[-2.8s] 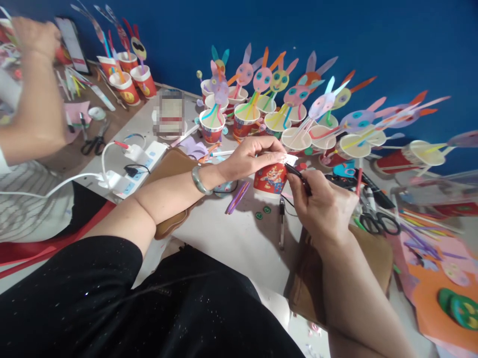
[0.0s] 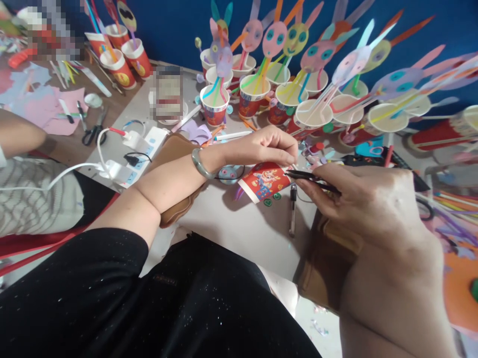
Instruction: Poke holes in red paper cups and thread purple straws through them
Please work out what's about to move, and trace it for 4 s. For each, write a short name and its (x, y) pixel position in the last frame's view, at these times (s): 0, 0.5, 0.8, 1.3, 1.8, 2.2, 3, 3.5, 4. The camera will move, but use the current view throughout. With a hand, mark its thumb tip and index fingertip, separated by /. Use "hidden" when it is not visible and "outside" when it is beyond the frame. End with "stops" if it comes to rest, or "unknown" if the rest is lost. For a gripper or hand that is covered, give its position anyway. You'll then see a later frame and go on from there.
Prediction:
red paper cup: (267, 181) (262, 185) (259, 186) (253, 191) (287, 160) (295, 150) (300, 155) stops
small dark scissors: (309, 178) (305, 185) (299, 188) (295, 195) (336, 168) (315, 155) (311, 154) (312, 155) (357, 150)
left hand: (304, 168)/(284, 167) (299, 172)/(280, 167) (291, 178)/(279, 176) (288, 192)/(274, 189) (311, 122)/(290, 140) (306, 126)/(296, 134) (309, 135)/(297, 141) (309, 133)/(297, 140) (308, 121)/(295, 132)
right hand: (298, 177)/(321, 184) (292, 186)/(321, 196) (292, 190)/(317, 200) (287, 195)/(312, 204) (322, 171)/(331, 174) (310, 160)/(314, 173) (306, 159)/(309, 175) (307, 157)/(311, 177) (325, 148)/(338, 156)

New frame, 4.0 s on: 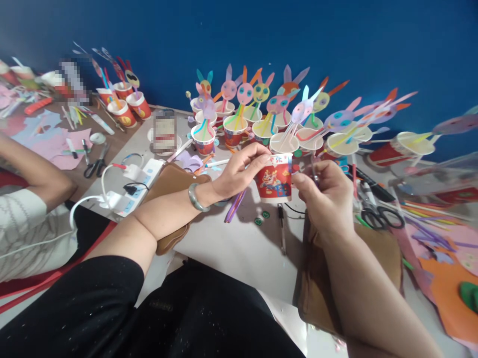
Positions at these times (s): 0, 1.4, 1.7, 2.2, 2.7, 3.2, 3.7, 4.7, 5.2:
red paper cup: (273, 179) (274, 162) (274, 163) (269, 174) (268, 178) (269, 178) (267, 180) (263, 191) (261, 195)
small dark scissors: (314, 174) (284, 184) (285, 184) (300, 179) (289, 177) (289, 177) (289, 178) (291, 185) (292, 187)
left hand: (272, 155)/(268, 161) (271, 166)/(269, 166) (271, 164)/(269, 166) (270, 152)/(266, 157) (276, 165)/(269, 165) (276, 165)/(268, 166) (275, 160)/(269, 165) (277, 163)/(267, 171) (281, 171)/(269, 176)
right hand: (289, 174)/(303, 179) (284, 170)/(276, 192) (285, 170)/(278, 192) (291, 181)/(294, 191) (283, 181)/(292, 186) (281, 181)/(290, 190) (282, 181)/(292, 192) (284, 185)/(302, 195) (284, 188)/(302, 199)

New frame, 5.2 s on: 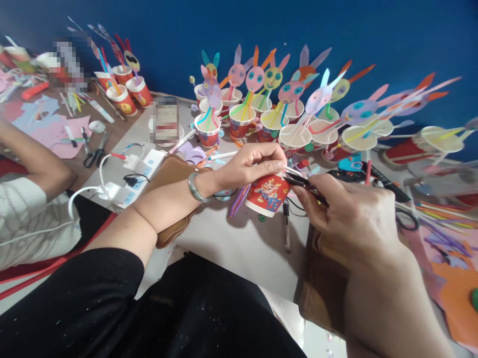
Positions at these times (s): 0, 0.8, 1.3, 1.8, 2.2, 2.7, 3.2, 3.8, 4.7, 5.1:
red paper cup: (269, 191) (266, 196) (264, 197) (271, 195) (278, 175) (282, 168) (287, 162) (282, 187) (275, 174) (274, 173)
small dark scissors: (303, 184) (301, 189) (299, 188) (328, 179) (316, 175) (307, 175) (325, 168) (326, 171) (304, 177) (305, 179)
left hand: (295, 166)/(278, 171) (301, 165)/(275, 175) (301, 167)/(274, 174) (302, 167)/(276, 172) (291, 168)/(287, 154) (287, 164)/(277, 163) (289, 163)/(274, 164) (293, 182)/(283, 176) (282, 167)/(271, 167) (279, 168)/(268, 167)
right hand: (295, 184)/(314, 197) (295, 192)/(307, 199) (294, 193)/(307, 201) (298, 182)/(306, 175) (293, 177)/(298, 181) (291, 174)/(293, 176) (303, 167)/(306, 174) (300, 173)/(305, 177) (288, 179)/(299, 185) (292, 181)/(306, 193)

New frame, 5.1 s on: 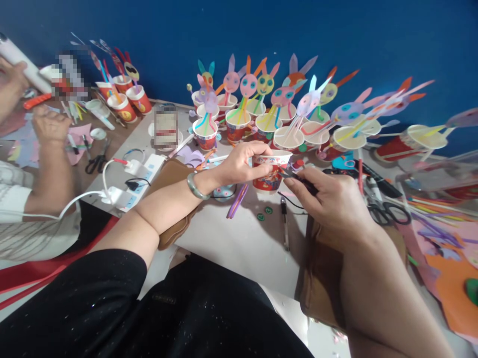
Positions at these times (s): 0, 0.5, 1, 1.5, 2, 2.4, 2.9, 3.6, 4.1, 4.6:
red paper cup: (269, 173) (269, 174) (271, 176) (272, 175) (277, 173) (280, 167) (281, 158) (284, 158) (286, 158) (287, 155)
left hand: (273, 168)/(264, 168) (272, 172)/(265, 172) (274, 174)/(265, 172) (275, 171)/(265, 170) (282, 167)/(270, 167) (288, 166)/(277, 164) (284, 167)/(274, 164) (283, 167)/(278, 164) stops
right hand: (286, 180)/(300, 191) (285, 180)/(301, 194) (287, 181)/(297, 194) (286, 179)/(299, 196) (287, 176)/(296, 192) (287, 174)/(297, 190) (286, 173)/(299, 191) (285, 173)/(295, 188) (286, 173)/(298, 187) (285, 174)/(299, 180)

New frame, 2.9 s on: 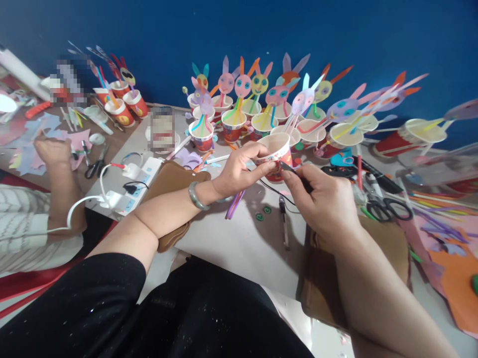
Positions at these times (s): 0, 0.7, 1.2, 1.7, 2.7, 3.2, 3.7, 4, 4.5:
red paper cup: (276, 157) (280, 157) (281, 157) (282, 154) (286, 165) stops
right hand: (282, 173)/(296, 190) (281, 172)/(292, 187) (282, 172)/(294, 186) (281, 173)/(296, 179) (284, 175)/(299, 189) (284, 173)/(297, 189) (284, 172)/(293, 186) stops

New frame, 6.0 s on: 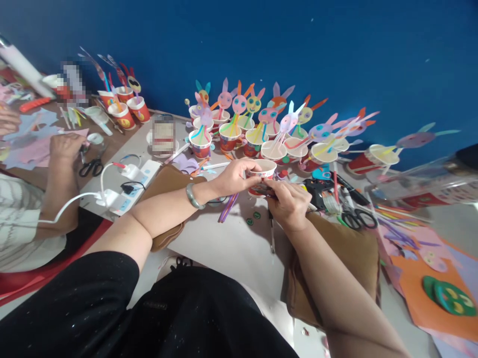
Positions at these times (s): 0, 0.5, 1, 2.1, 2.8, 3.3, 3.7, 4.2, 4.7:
red paper cup: (260, 179) (261, 178) (260, 178) (268, 175) (269, 173) (270, 177) (270, 176) (265, 168) (261, 165)
small dark scissors: (270, 189) (287, 178) (278, 180) (286, 177) (287, 179) (286, 179) (288, 179) (291, 170) (271, 181)
left hand: (272, 179)/(260, 180) (263, 173)/(261, 174) (267, 175)/(262, 175) (256, 170)/(263, 157) (262, 170)/(262, 169) (261, 170)/(261, 171) (263, 171)/(262, 148) (261, 167)/(258, 165) (257, 168)/(258, 163)
right hand: (269, 188)/(261, 182) (275, 174)/(283, 168) (255, 185)/(261, 177) (267, 177)/(273, 172) (265, 178)/(278, 173) (264, 179)/(277, 173) (273, 176)/(273, 173) (288, 171)/(284, 171) (262, 179)/(264, 180)

